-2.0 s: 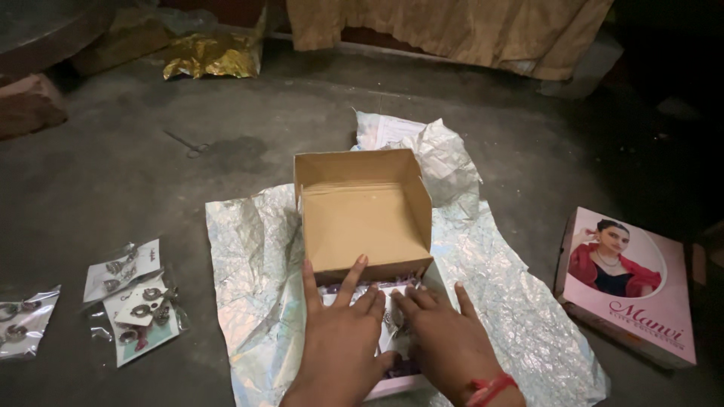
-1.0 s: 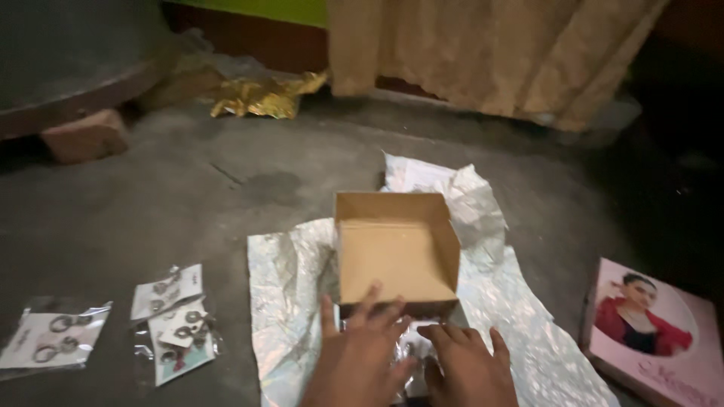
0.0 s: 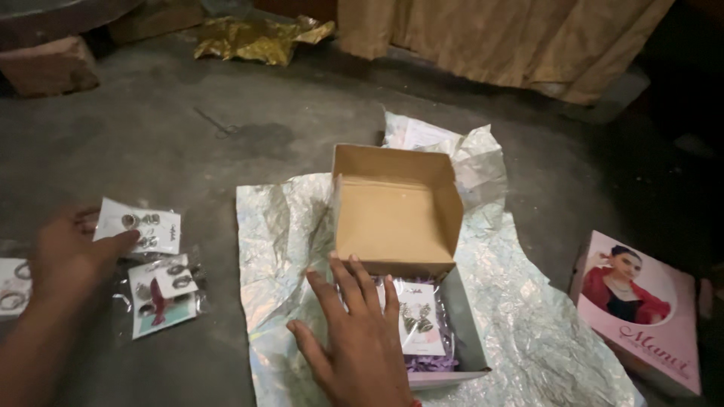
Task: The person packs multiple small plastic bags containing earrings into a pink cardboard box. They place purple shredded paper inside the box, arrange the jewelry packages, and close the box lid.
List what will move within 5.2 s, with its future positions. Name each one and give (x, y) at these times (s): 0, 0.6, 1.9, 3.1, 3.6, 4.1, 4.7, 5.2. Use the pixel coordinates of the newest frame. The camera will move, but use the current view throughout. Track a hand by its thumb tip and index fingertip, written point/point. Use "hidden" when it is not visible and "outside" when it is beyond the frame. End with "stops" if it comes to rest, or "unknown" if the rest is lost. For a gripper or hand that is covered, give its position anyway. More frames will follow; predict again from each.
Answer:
bagged white card with silver earrings: (138, 228) (397, 270) (376, 317) (378, 319) (377, 320) (379, 321) (374, 313) (359, 313)
left hand: (134, 238)/(111, 218) (354, 270)/(345, 263) (345, 290)/(340, 269) (371, 364)/(370, 290) (371, 363)/(366, 294) (376, 363)/(369, 301) (384, 310)/(366, 285) (227, 269)/(179, 245)
right hand: (296, 328)/(316, 273) (436, 271)/(416, 262) (387, 306)/(395, 294) (395, 292)/(399, 281) (389, 310)/(392, 289) (392, 312)/(392, 293) (396, 294)/(393, 275) (381, 286)/(381, 273)

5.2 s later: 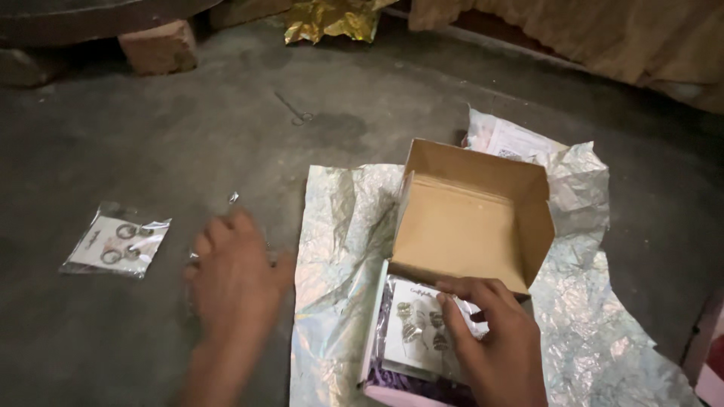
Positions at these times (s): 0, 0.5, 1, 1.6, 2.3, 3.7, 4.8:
bagged white card with silver earrings: (419, 328) (420, 333) (434, 325) (439, 318) (458, 336) stops
bagged earring card with red-haired woman illustration: (195, 262) (230, 260) (234, 253) (359, 206) (473, 308) (475, 311) (465, 326)
left hand: (287, 254)/(246, 223) (278, 277)/(209, 238) (266, 279)/(212, 223) (384, 247)/(306, 162) (443, 295)/(439, 255) (451, 303)/(449, 299) (450, 313)/(457, 300)
right hand: (445, 301)/(445, 286) (441, 305)/(442, 290) (444, 303)/(442, 283) (460, 295)/(463, 279) (494, 304)/(482, 301) (494, 308)/(487, 297) (478, 310)/(463, 308)

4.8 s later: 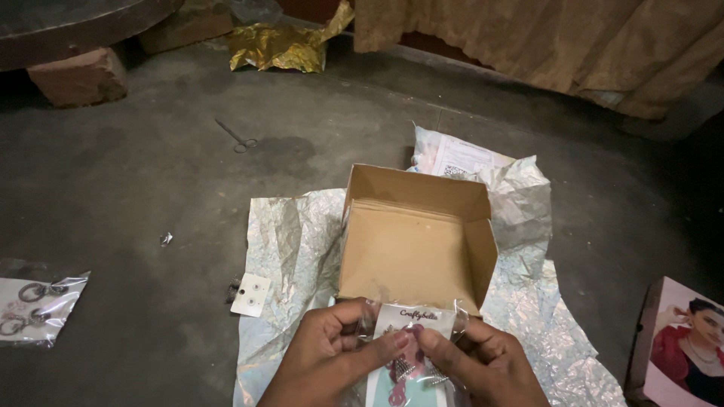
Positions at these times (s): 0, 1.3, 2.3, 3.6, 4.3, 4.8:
bagged earring card with red-haired woman illustration: (412, 356) (414, 343) (411, 339) (428, 359) (440, 372) (436, 366)
left hand: (396, 343)/(405, 326) (378, 377)/(397, 353) (390, 361)/(404, 321) (392, 344)/(386, 292) (412, 373)/(404, 319) (395, 371)/(401, 321)
right hand: (430, 331)/(417, 328) (442, 377)/(439, 319) (437, 357)/(437, 331) (466, 335)/(482, 303) (472, 348)/(486, 315) (467, 337)/(476, 312)

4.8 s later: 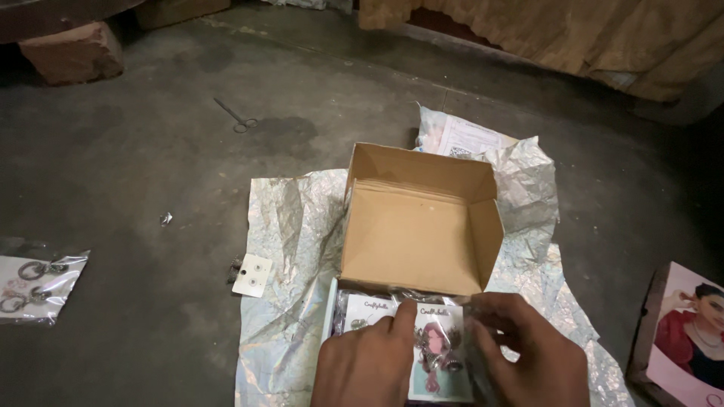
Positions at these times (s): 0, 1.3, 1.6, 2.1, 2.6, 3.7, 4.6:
bagged earring card with red-haired woman illustration: (438, 350) (432, 354) (431, 351) (426, 348) (424, 347) (413, 337) (413, 337)
bagged card with hoop earrings: (34, 285) (34, 285) (34, 285) (34, 285) (34, 285) (34, 285) (122, 265)
left hand: (395, 355)/(402, 306) (409, 358)/(415, 317) (410, 370)/(417, 321) (384, 347)/(412, 292) (387, 344)/(409, 308) (176, 305)/(110, 296) (181, 283)/(141, 252)
right hand: (470, 322)/(479, 298) (441, 377)/(433, 320) (437, 383)/(433, 317) (426, 378)/(439, 302) (431, 377)/(433, 313) (386, 343)/(390, 296) (390, 341)/(396, 297)

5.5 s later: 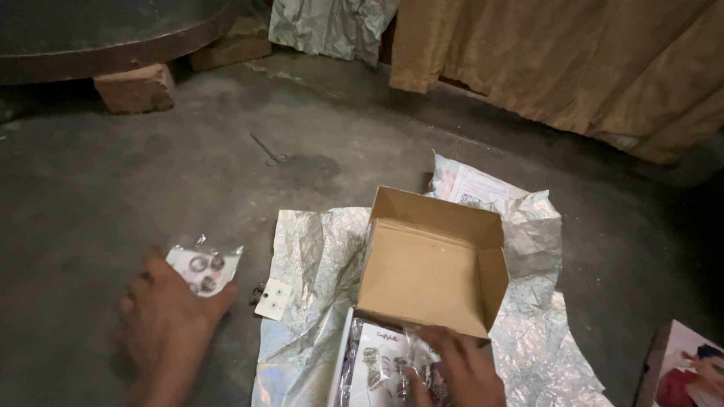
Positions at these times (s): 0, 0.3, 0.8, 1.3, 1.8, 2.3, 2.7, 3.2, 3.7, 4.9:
bagged card with hoop earrings: (204, 269) (329, 270) (425, 340) (417, 354) (395, 362) (390, 365) (384, 365) (385, 370) (388, 371) (394, 367)
left hand: (236, 293)/(155, 257) (341, 309)/(291, 225) (410, 372)/(410, 268) (397, 337)/(389, 278) (377, 330)/(367, 283) (374, 336)/(366, 305) (366, 339)/(363, 308) (375, 365)/(373, 327) outside/(378, 322) (378, 406)/(382, 339)
right hand: (410, 366)/(421, 327) (450, 344)/(452, 331) (457, 358)/(447, 352) (456, 355)/(453, 357) (438, 356)/(447, 344) (426, 363)/(435, 352) (411, 379)/(424, 344) (415, 389)/(424, 338) outside/(409, 332) outside/(406, 330)

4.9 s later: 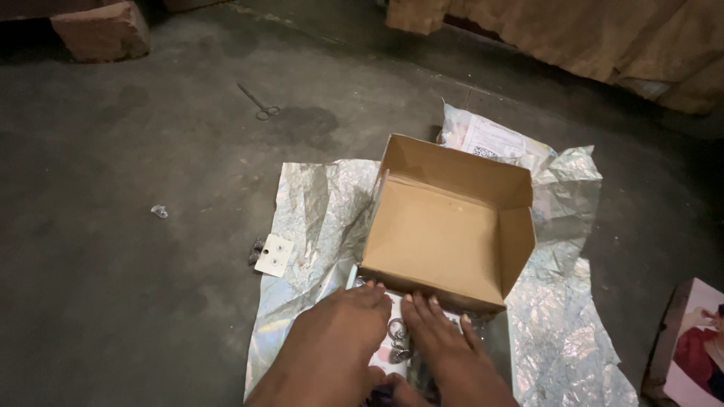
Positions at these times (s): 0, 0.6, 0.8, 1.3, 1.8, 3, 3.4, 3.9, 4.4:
left hand: (378, 378)/(383, 309) (385, 384)/(382, 336) (382, 389)/(392, 317) (379, 387)/(389, 327) (382, 297)/(376, 281) (348, 272)/(357, 263) (342, 276)/(344, 258) (340, 278)/(337, 257) (329, 279)/(318, 249)
right hand: (395, 382)/(408, 297) (404, 390)/(408, 300) (404, 390)/(409, 300) (410, 385)/(412, 304) (404, 366)/(415, 303) (409, 363)/(415, 301) (409, 360)/(415, 301) stops

